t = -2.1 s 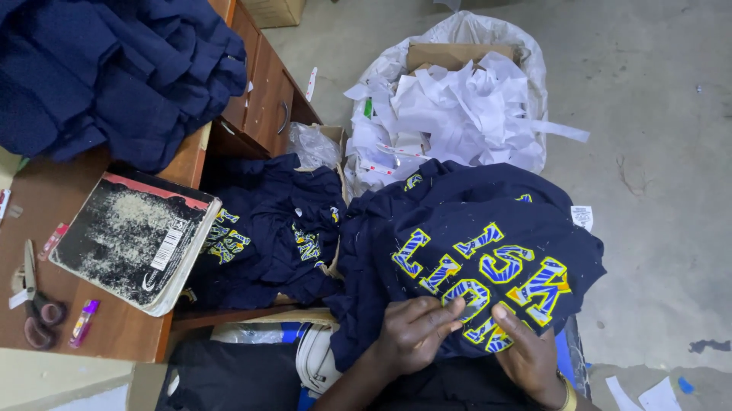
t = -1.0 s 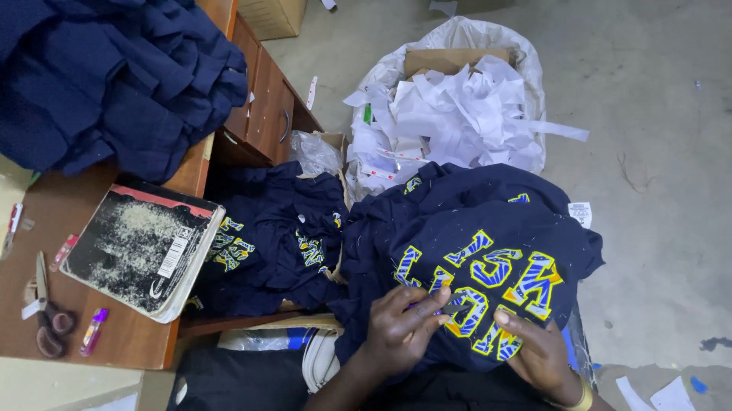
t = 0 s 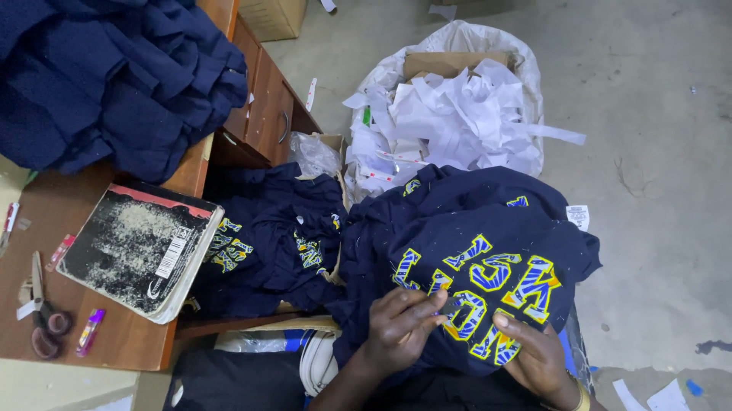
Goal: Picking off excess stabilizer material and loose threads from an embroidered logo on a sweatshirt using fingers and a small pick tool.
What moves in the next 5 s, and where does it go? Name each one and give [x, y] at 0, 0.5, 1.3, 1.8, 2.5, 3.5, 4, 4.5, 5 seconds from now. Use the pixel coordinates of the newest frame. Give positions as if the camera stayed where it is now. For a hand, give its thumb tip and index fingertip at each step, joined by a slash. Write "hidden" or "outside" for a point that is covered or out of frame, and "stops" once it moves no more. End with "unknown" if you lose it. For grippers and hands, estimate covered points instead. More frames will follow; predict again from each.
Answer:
navy sweatshirt with embroidered letters: [480, 279] [480, 279] [477, 269] [466, 262] [467, 262] [471, 262] [474, 265] [473, 268] [481, 264]
small purple-handled pick tool: [447, 308] [447, 307] [451, 309] [438, 322] [459, 306] [445, 312] [447, 314] [442, 310] [434, 315]
left hand: [446, 310]/[443, 292] [445, 312]/[446, 293] [452, 316]/[452, 295] [459, 314]/[447, 288] [461, 309]/[451, 291] [455, 313]/[441, 295] [454, 317]/[443, 298] [448, 312]/[438, 292] [450, 313]/[443, 292]
right hand: [499, 314]/[489, 279] [497, 316]/[486, 284] [491, 328]/[494, 298] [486, 293]/[484, 270] [485, 309]/[482, 288] [491, 295]/[499, 259] [496, 297]/[500, 261] [497, 299]/[496, 261] [516, 284]/[508, 254]

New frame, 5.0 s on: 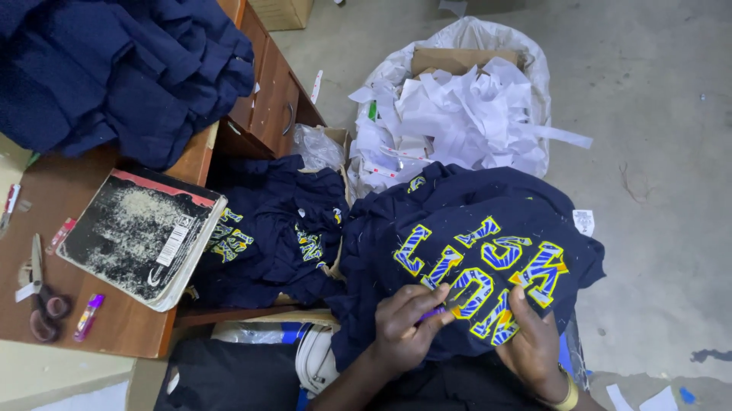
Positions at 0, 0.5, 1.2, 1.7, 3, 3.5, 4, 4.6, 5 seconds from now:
navy sweatshirt with embroidered letters: [484, 263] [486, 259] [486, 256] [484, 252] [469, 247] [473, 251] [472, 251] [471, 250] [476, 254]
small purple-handled pick tool: [436, 312] [440, 316] [446, 322] hidden [456, 315] [458, 315] [469, 319] [463, 313] [490, 332]
left hand: [452, 310]/[446, 289] [456, 319]/[456, 305] [454, 323]/[453, 307] [464, 331]/[466, 317] [459, 314]/[455, 292] [468, 315]/[458, 295] [467, 327]/[461, 309] [462, 317]/[456, 301] [501, 334]/[493, 307]
right hand: [519, 283]/[511, 253] [506, 298]/[520, 266] [490, 310]/[525, 281] [506, 293]/[524, 264] [506, 270]/[490, 251] [513, 279]/[505, 254] [520, 275]/[499, 263] [522, 278]/[489, 260] [519, 305]/[537, 278]

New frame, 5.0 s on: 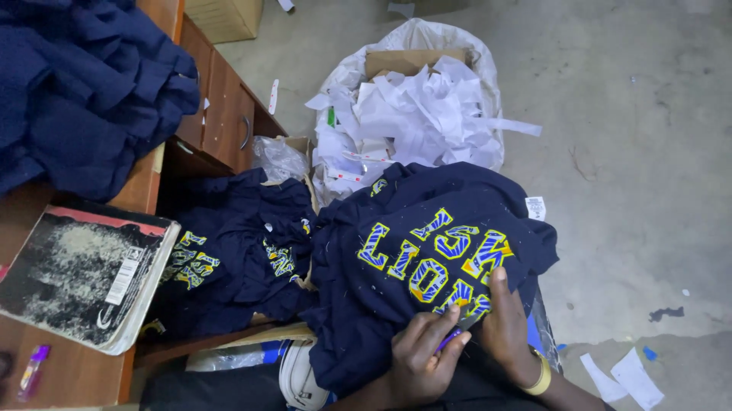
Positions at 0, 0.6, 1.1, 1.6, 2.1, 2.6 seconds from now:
small purple-handled pick tool: [454, 333] [448, 331] [456, 323] [438, 329] [447, 320] hidden
left hand: [465, 334]/[454, 309] [462, 328]/[447, 306] [459, 323]/[452, 306] [450, 325]/[435, 305] [450, 321]/[440, 307] [453, 325]/[447, 310]
right hand: [485, 299]/[499, 270] [464, 302]/[491, 269] [468, 300]/[479, 287] [464, 305]/[494, 281] [463, 302]/[482, 287] [467, 305]/[489, 290]

